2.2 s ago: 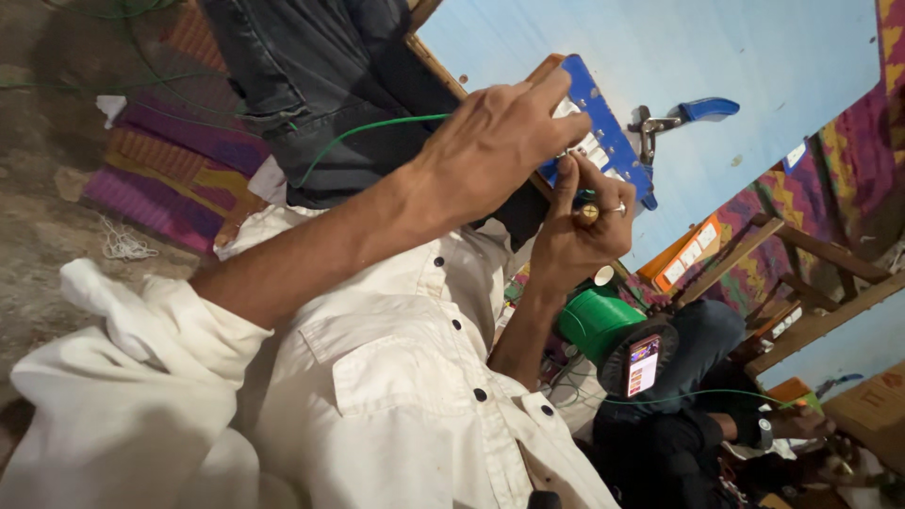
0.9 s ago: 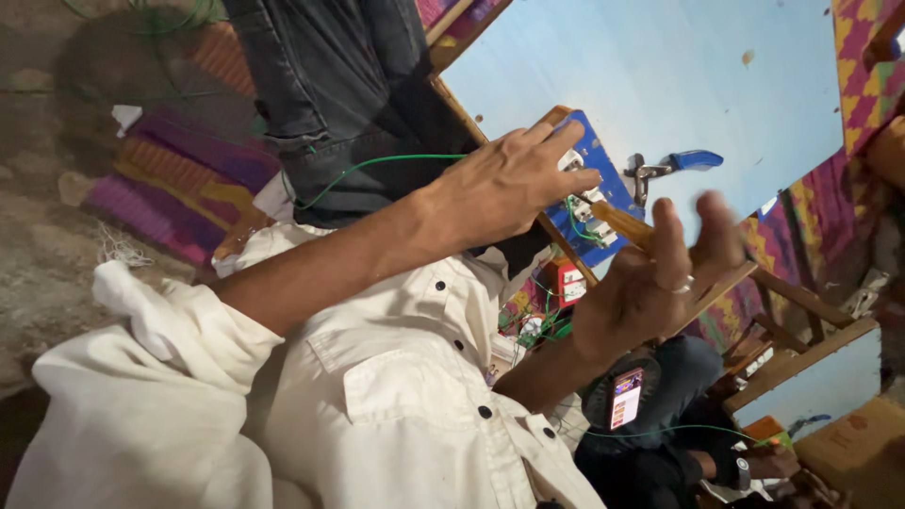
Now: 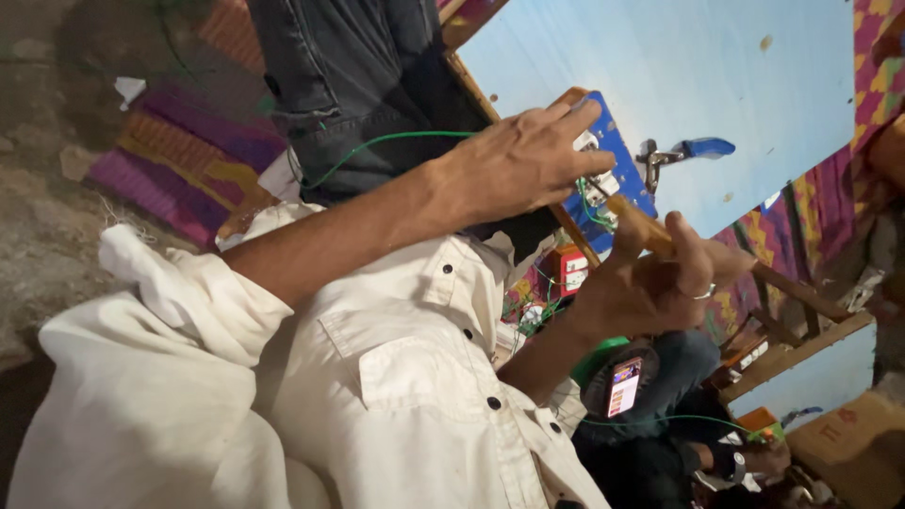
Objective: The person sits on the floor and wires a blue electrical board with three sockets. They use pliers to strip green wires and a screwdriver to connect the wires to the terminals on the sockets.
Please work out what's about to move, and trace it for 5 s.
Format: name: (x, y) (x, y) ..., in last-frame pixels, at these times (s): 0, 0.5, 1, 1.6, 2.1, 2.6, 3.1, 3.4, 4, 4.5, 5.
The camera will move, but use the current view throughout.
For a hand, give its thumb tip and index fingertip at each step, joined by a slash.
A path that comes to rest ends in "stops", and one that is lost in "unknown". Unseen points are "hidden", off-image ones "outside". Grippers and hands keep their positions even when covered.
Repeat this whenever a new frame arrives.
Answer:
yellow-handled screwdriver: (636, 223) (633, 214) (637, 217) (650, 239) (680, 244) (637, 274) (548, 318) (733, 214) (591, 91) stops
blue-handled pliers: (667, 158) (667, 158) (667, 158) (667, 158) (667, 158) (667, 158) (667, 158) (667, 158) (667, 158) (684, 288) (616, 267)
long green wire: (389, 136) (388, 142) (390, 154) (427, 159) (403, 187) (386, 207) (361, 249) (388, 165) (383, 148) (395, 139) (401, 144)
left hand: (567, 186)/(608, 159) (560, 169)/(608, 152) (567, 162)/(590, 153) (623, 218)/(635, 194) (621, 215)/(649, 202) (493, 218)/(495, 220) (598, 261)/(580, 252) (619, 246)/(620, 217) (567, 211)/(578, 190) (596, 213)/(589, 211) (631, 237)/(624, 225)
right hand: (640, 242)/(687, 210) (660, 244)/(705, 206) (665, 239)/(702, 197) (656, 226)/(669, 213) (652, 223)/(681, 227) (705, 338)/(689, 323) (524, 291)/(530, 293) (741, 175)/(734, 152) (696, 172)/(718, 140) (705, 296)/(676, 279) (590, 270)/(608, 242)

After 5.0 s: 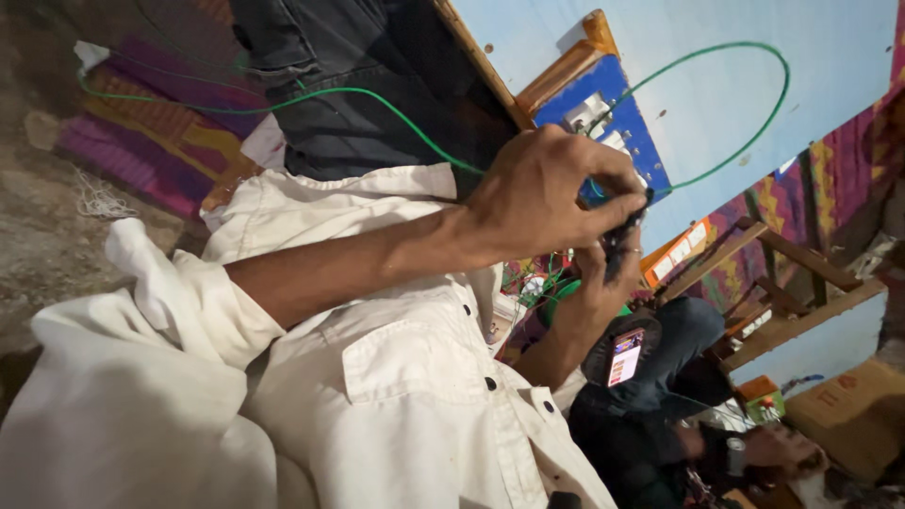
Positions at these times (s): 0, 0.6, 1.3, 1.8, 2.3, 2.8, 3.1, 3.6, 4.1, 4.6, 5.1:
blue-handled pliers: (622, 238) (612, 256) (625, 238) (645, 252) (658, 246) (733, 82) (733, 82) (733, 82) (733, 82) (733, 82) (761, 124)
long green wire: (375, 96) (369, 149) stops
short green wire: hidden (699, 127) (563, 69) (540, 101) (546, 72) (545, 73) (556, 84) (547, 87) (536, 98) (542, 99) (529, 114)
left hand: (639, 205)/(633, 191) (669, 99)/(683, 99) (658, 212)/(656, 184) (656, 243)/(646, 206) (675, 238)/(602, 182) (680, 176)/(683, 162) (668, 221)/(643, 219) (647, 225)/(659, 209) (649, 229)/(637, 226) (661, 225)/(659, 222) (647, 209)/(661, 200)
right hand: (594, 240)/(614, 209) (581, 266)/(595, 234) (602, 239)/(617, 219) (614, 255)/(621, 249) (618, 276)/(613, 222) (741, 205)/(778, 147) (775, 212)/(768, 189) (747, 230)/(722, 216) (710, 240)/(723, 217) (801, 225)/(784, 213) (724, 111)/(793, 109)

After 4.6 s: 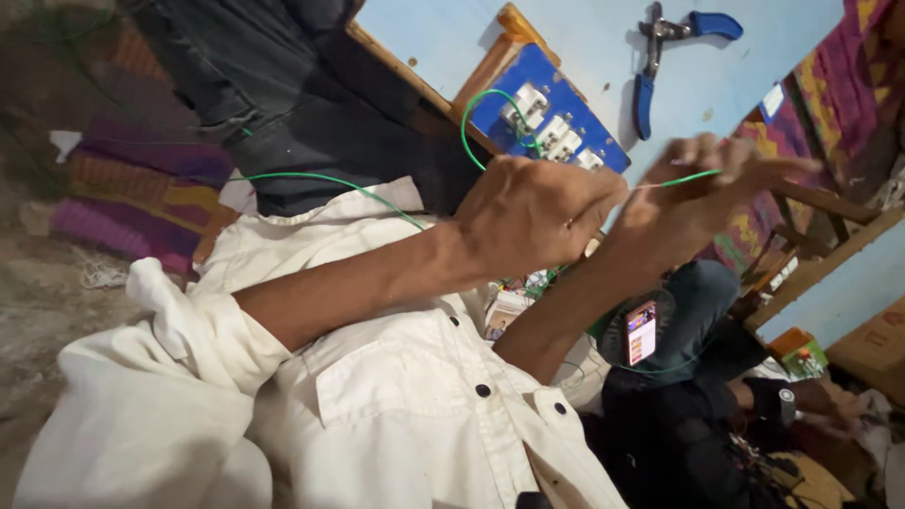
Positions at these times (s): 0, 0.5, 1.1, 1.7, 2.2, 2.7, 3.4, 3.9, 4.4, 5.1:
blue socket board: (549, 124) (549, 124) (549, 124) (549, 124) (549, 124) (560, 120) (547, 110) (548, 101) (541, 104) (573, 120)
yellow-handled screwdriver: (520, 28) (520, 28) (520, 28) (520, 28) (520, 28) (565, 58) (609, 171) (599, 181) (610, 194) (621, 196)
blue-handled pliers: (662, 42) (707, 75) (604, 230) (616, 236) (682, 193) outside stops
short green wire: (478, 96) (474, 113) (466, 119) (472, 117) (471, 130) (451, 101) (473, 99) (475, 91) (476, 89) (482, 79)
left hand: (622, 198)/(621, 195) (610, 183)/(623, 172) (608, 199)/(605, 189) (627, 212)/(627, 197) (597, 171)/(610, 166) (563, 138)/(528, 117) (585, 142)/(589, 105) (569, 137)/(585, 104) (579, 199)/(566, 177) (540, 118)/(528, 133)
right hand: (777, 168)/(759, 160) (679, 67)/(754, 49) (589, 258)/(585, 231) (595, 266)/(597, 230) (663, 177)/(704, 164) (586, 51)/(576, 41) (598, 182)/(607, 164) (592, 170)/(600, 152) (599, 167)/(602, 162) (599, 163)/(604, 165)

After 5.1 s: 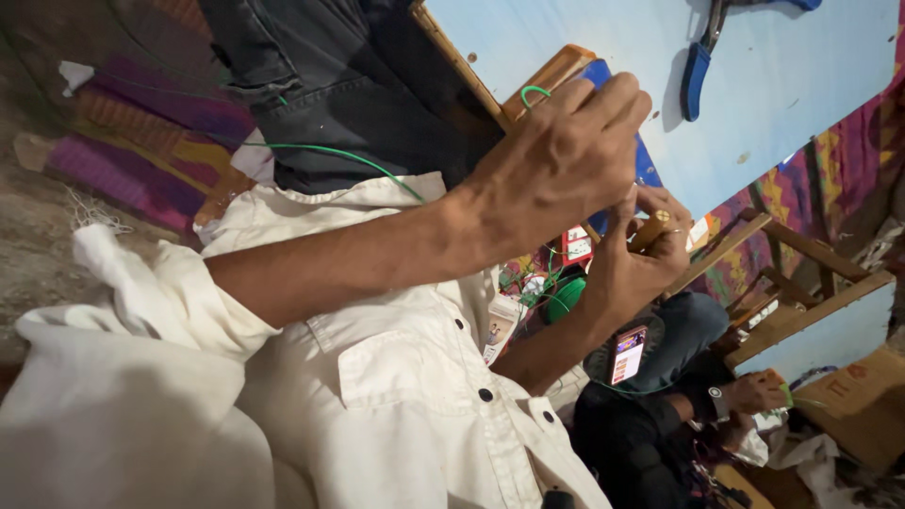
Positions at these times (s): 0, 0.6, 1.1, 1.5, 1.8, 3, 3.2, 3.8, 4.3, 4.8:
blue socket board: (619, 148) (625, 152) (616, 135) (608, 127) (602, 124) (603, 139) stops
yellow-handled screwdriver: (651, 229) (642, 225) (632, 205) (631, 200) (637, 206) (695, 239) (691, 233) (678, 234) (682, 230) (672, 234)
left hand: (583, 139)/(568, 151) (587, 137)/(583, 133) (588, 160)/(585, 146) (575, 164)/(572, 162) (586, 168)/(583, 170) (593, 174)/(620, 161) (613, 176)/(606, 172) (619, 191)/(596, 187) (612, 192)/(607, 181) (600, 189)/(612, 160)
right hand: (626, 189)/(630, 192) (620, 190)/(625, 196) (605, 194)/(624, 165) (603, 176)/(623, 165) (603, 179)/(626, 167) (719, 248)/(771, 267) (699, 232)/(741, 242) (692, 251)/(754, 254) (695, 238)/(728, 236) (687, 258)/(727, 239)

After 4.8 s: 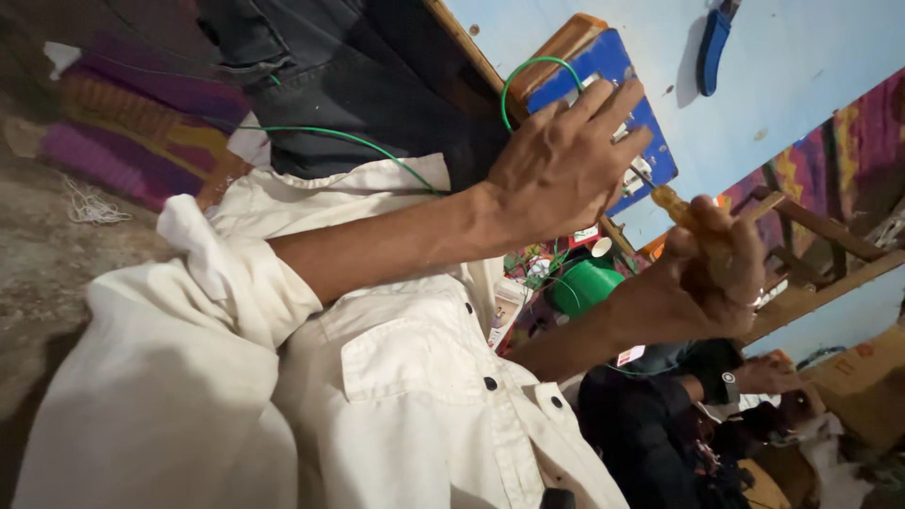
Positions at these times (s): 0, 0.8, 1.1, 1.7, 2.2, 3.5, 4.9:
blue socket board: (614, 120) (616, 124) (620, 126) (616, 122) (615, 121) (611, 120) (637, 183)
yellow-handled screwdriver: (684, 215) (697, 198) (684, 198) (698, 204) (684, 195) (779, 207) hidden
short green wire: (526, 61) (536, 54) (536, 57) (537, 55) (535, 58) (549, 55) (799, 273)
left hand: (608, 169)/(622, 137) (611, 141)/(612, 141) (618, 140)/(609, 141) (617, 149)/(615, 142) (616, 146)/(626, 132) (626, 133)/(665, 98) (652, 207)/(699, 144)
right hand: (699, 239)/(742, 220) (720, 222)/(774, 192) (710, 224)/(737, 178) (738, 256)/(774, 197) (722, 234)/(745, 201) (735, 208)/(776, 213) (788, 334)/(828, 300)

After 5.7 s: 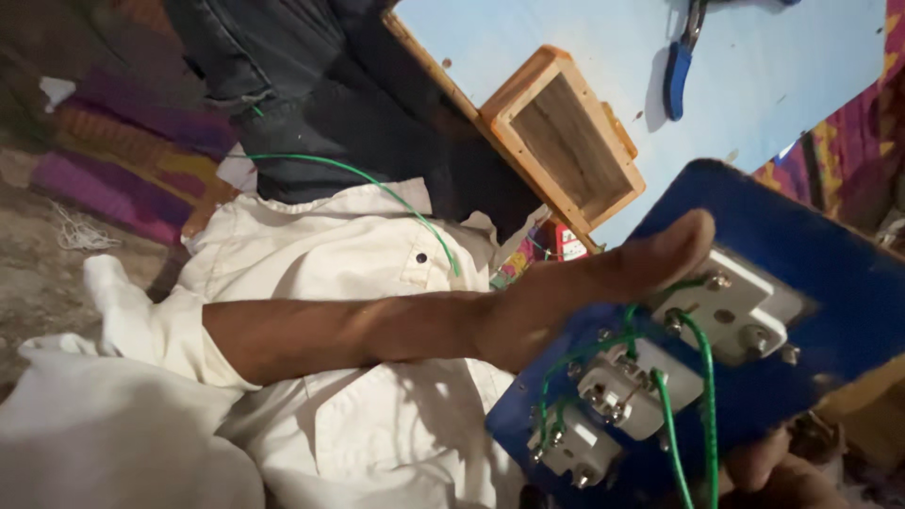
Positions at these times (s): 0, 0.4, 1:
blue socket board: (700, 346) (772, 230) (761, 189)
short green wire: (707, 396) (811, 377) (712, 148)
left hand: (640, 321)/(678, 214) (696, 353)/(679, 321) (667, 186)/(626, 200)
right hand: (815, 465)/outside (624, 328)/(697, 315) (668, 209)/(756, 215)

